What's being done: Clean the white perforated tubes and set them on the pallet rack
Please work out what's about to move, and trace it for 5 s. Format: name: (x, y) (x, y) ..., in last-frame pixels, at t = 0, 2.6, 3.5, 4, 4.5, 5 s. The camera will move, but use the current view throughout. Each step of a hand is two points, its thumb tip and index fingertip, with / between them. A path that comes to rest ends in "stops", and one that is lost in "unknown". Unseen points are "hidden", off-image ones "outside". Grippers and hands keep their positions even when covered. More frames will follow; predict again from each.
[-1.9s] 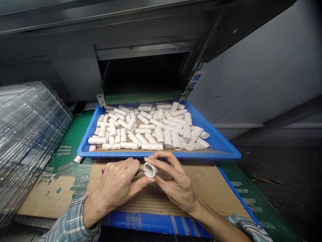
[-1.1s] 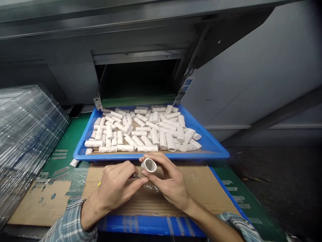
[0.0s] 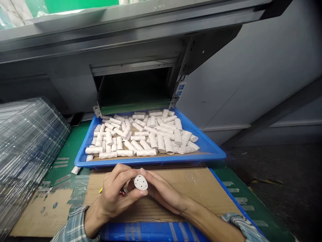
white perforated tube: hidden (143, 141) (141, 160) stops
pink-handled craft knife: (122, 192) (92, 196) (115, 170) stops
left hand: (144, 190)/(140, 173) (109, 186)/(111, 177) (134, 164)/(132, 154) (133, 164)/(133, 156) (134, 166)/(133, 156) (134, 167)/(135, 158)
right hand: (141, 168)/(131, 183) (144, 133)/(140, 124) (148, 166)/(146, 154) (148, 168)/(144, 155) (150, 166)/(144, 154) (154, 165)/(144, 154)

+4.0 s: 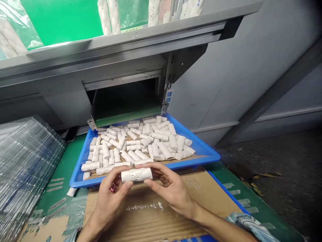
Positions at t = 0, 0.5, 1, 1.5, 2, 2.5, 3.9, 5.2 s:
white perforated tube: (136, 175) (137, 176) (138, 176) (141, 178) (141, 179) (141, 179) (141, 176) (143, 182)
pink-handled craft knife: (113, 188) (111, 189) (112, 190) (114, 197) (115, 199) (114, 198) (109, 186) (112, 189)
left hand: (131, 179)/(130, 170) (132, 182)/(130, 170) (132, 182)/(132, 172) (129, 184)/(135, 177) (129, 186)/(135, 178) (130, 186)/(135, 177) (129, 180)/(128, 170) (137, 185)/(132, 172)
right hand: (145, 181)/(141, 167) (148, 179)/(140, 167) (151, 178)/(140, 167) (154, 178)/(144, 171) (154, 178)/(145, 172) (154, 179)/(143, 171) (147, 181)/(141, 170) (147, 186)/(139, 174)

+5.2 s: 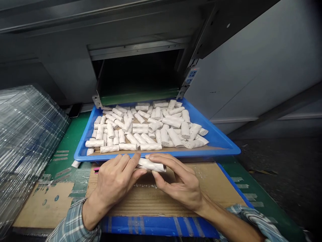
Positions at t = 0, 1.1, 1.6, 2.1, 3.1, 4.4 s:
white perforated tube: (151, 165) (152, 160) (149, 164) (149, 165) (150, 171) (146, 170)
pink-handled craft knife: (117, 168) (121, 177) (120, 175) (120, 175) (121, 168) (120, 172)
left hand: (145, 168)/(140, 154) (137, 172)/(147, 173) (139, 170)/(137, 156) (140, 169)/(136, 156) (130, 163)/(133, 171) (147, 177)/(136, 174)
right hand: (155, 169)/(149, 158) (157, 164)/(154, 154) (156, 168)/(151, 157) (155, 169)/(151, 158) (150, 175)/(144, 163) (149, 172)/(145, 164)

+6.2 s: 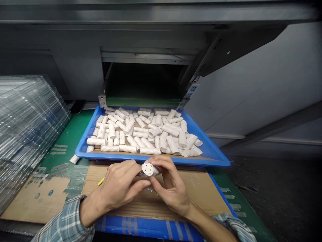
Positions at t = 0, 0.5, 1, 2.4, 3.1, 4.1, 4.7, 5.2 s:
pink-handled craft knife: (127, 172) (129, 168) (129, 172) (129, 170) (122, 166) (121, 166) (119, 166) (126, 170)
left hand: (147, 178)/(142, 176) (139, 170)/(145, 161) (140, 175)/(146, 168) (138, 173)/(144, 166) (139, 170)/(144, 159) (139, 170)/(142, 162) (140, 169)/(140, 163) (138, 169)/(142, 170)
right hand: (151, 174)/(150, 163) (159, 171)/(153, 161) (161, 172)/(151, 164) (158, 176)/(145, 165) (154, 176)/(147, 165) (154, 176)/(146, 166) (151, 172)/(146, 163) (154, 169)/(149, 161)

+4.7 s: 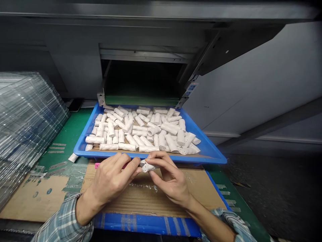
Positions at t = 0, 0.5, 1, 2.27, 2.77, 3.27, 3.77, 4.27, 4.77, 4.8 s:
white perforated tube: hidden hidden hidden hidden hidden (171, 183) (151, 162) (153, 165) stops
pink-handled craft knife: (118, 164) (125, 168) (136, 198) hidden hidden (143, 184) (126, 168) (128, 172) (129, 175) (129, 175)
left hand: (140, 167)/(139, 161) (138, 167)/(142, 168) (144, 185)/(158, 179) unknown
right hand: (150, 170)/(145, 161) (153, 167)/(149, 159) (151, 174)/(152, 162) outside unknown

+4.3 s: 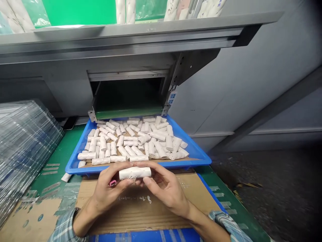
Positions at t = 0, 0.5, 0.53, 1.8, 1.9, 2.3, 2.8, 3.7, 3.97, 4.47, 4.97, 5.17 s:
white perforated tube: (135, 173) (136, 174) (136, 174) (137, 173) (137, 173) (141, 167) (138, 169) (139, 179) (138, 181) (137, 182) (139, 180) (140, 182)
pink-handled craft knife: (113, 183) (113, 186) (114, 186) (113, 184) (113, 184) (97, 187) (70, 225) outside outside outside outside outside
yellow-handled needle pick: hidden hidden hidden hidden hidden hidden (93, 204) (113, 233) (115, 230) (119, 223) outside (115, 239)
left hand: (132, 179)/(132, 165) (132, 181)/(134, 167) (132, 181)/(134, 167) (131, 180)/(128, 166) (131, 180)/(128, 167) (108, 179)/(109, 180) (87, 210)/(86, 208) (118, 228)/(123, 212) (119, 228)/(125, 211) (119, 214)/(129, 204) (110, 236)/(119, 223) (118, 235)/(126, 218)
right hand: (145, 178)/(135, 165) (148, 175)/(135, 164) (148, 175)/(135, 165) (142, 175)/(137, 166) (142, 175)/(137, 166) (141, 172)/(137, 160) (138, 174)/(136, 163) (139, 184)/(134, 172) (139, 186)/(133, 174) (138, 189)/(132, 176) (140, 184)/(135, 171) (140, 188)/(135, 175)

